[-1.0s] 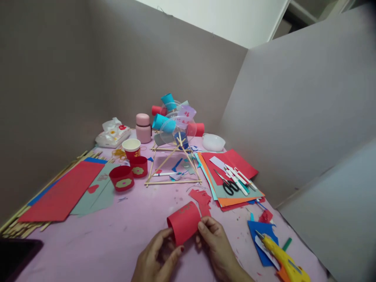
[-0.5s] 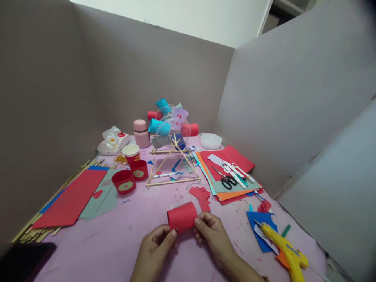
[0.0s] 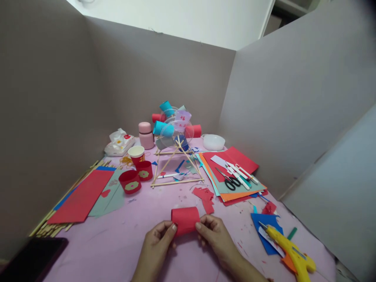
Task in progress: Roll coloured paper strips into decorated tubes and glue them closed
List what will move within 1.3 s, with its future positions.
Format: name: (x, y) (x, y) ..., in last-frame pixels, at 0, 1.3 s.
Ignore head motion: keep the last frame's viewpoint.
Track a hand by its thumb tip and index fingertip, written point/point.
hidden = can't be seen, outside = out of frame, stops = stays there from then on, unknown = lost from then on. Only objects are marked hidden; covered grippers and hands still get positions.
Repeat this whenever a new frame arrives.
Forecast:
red paper strip: (185, 220) (186, 195)
left hand: (178, 224)/(179, 233) (170, 226)/(165, 215)
right hand: (195, 222)/(199, 231) (202, 217)/(203, 219)

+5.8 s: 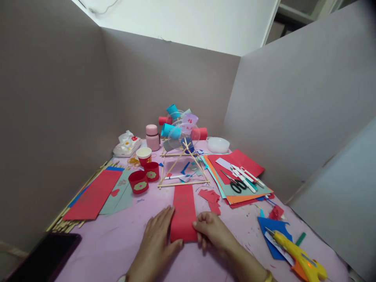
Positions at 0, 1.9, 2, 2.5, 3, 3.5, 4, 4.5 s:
red paper strip: (184, 213) (185, 214) (186, 210) (182, 206) (183, 207) (183, 202) stops
yellow hot glue gun: (298, 256) (298, 256) (298, 256) (298, 256) (298, 256) (301, 254) (322, 253) (302, 244)
left hand: (177, 237)/(174, 209) (181, 225)/(179, 233) (181, 221)/(180, 234) (182, 220)/(175, 212) (177, 233)/(177, 215) (179, 231)/(177, 211) (179, 232)/(177, 211) (182, 230)/(181, 213)
right hand: (191, 222)/(196, 228) (201, 210)/(192, 208) (204, 199)/(194, 191) (193, 227)/(187, 217) (263, 246)/(257, 234) (304, 269)/(314, 280) (321, 269)/(323, 273) (295, 254)/(282, 249)

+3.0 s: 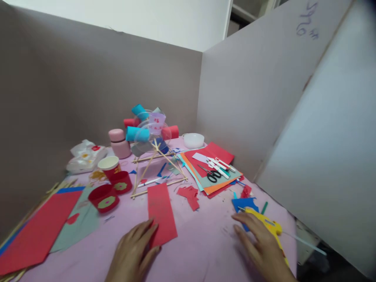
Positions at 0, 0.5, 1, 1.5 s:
yellow hot glue gun: (267, 225) (267, 224) (280, 219) (263, 218)
right hand: (236, 229)/(231, 220) (269, 236)/(277, 242) (280, 232)/(282, 235) (258, 229)/(250, 227)

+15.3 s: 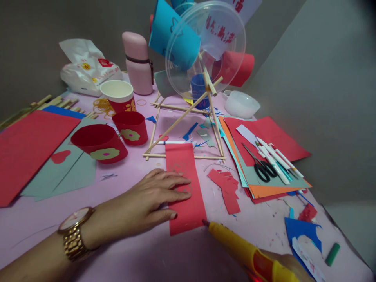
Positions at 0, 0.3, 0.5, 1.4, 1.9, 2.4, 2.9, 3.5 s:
yellow hot glue gun: hidden hidden hidden outside (332, 270) (325, 268) stops
left hand: (177, 212)/(193, 198) (178, 211)/(193, 198) (178, 210)/(196, 196) (175, 208)/(192, 192) (177, 193)/(185, 177) (153, 233)/(165, 217) outside/(208, 275) (137, 205)/(146, 182)

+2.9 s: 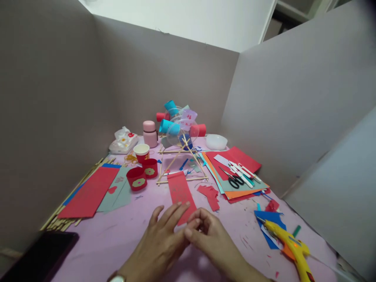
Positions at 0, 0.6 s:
left hand: (176, 232)/(195, 222) (161, 202)/(163, 193)
right hand: (187, 226)/(191, 223) (187, 182)/(188, 185)

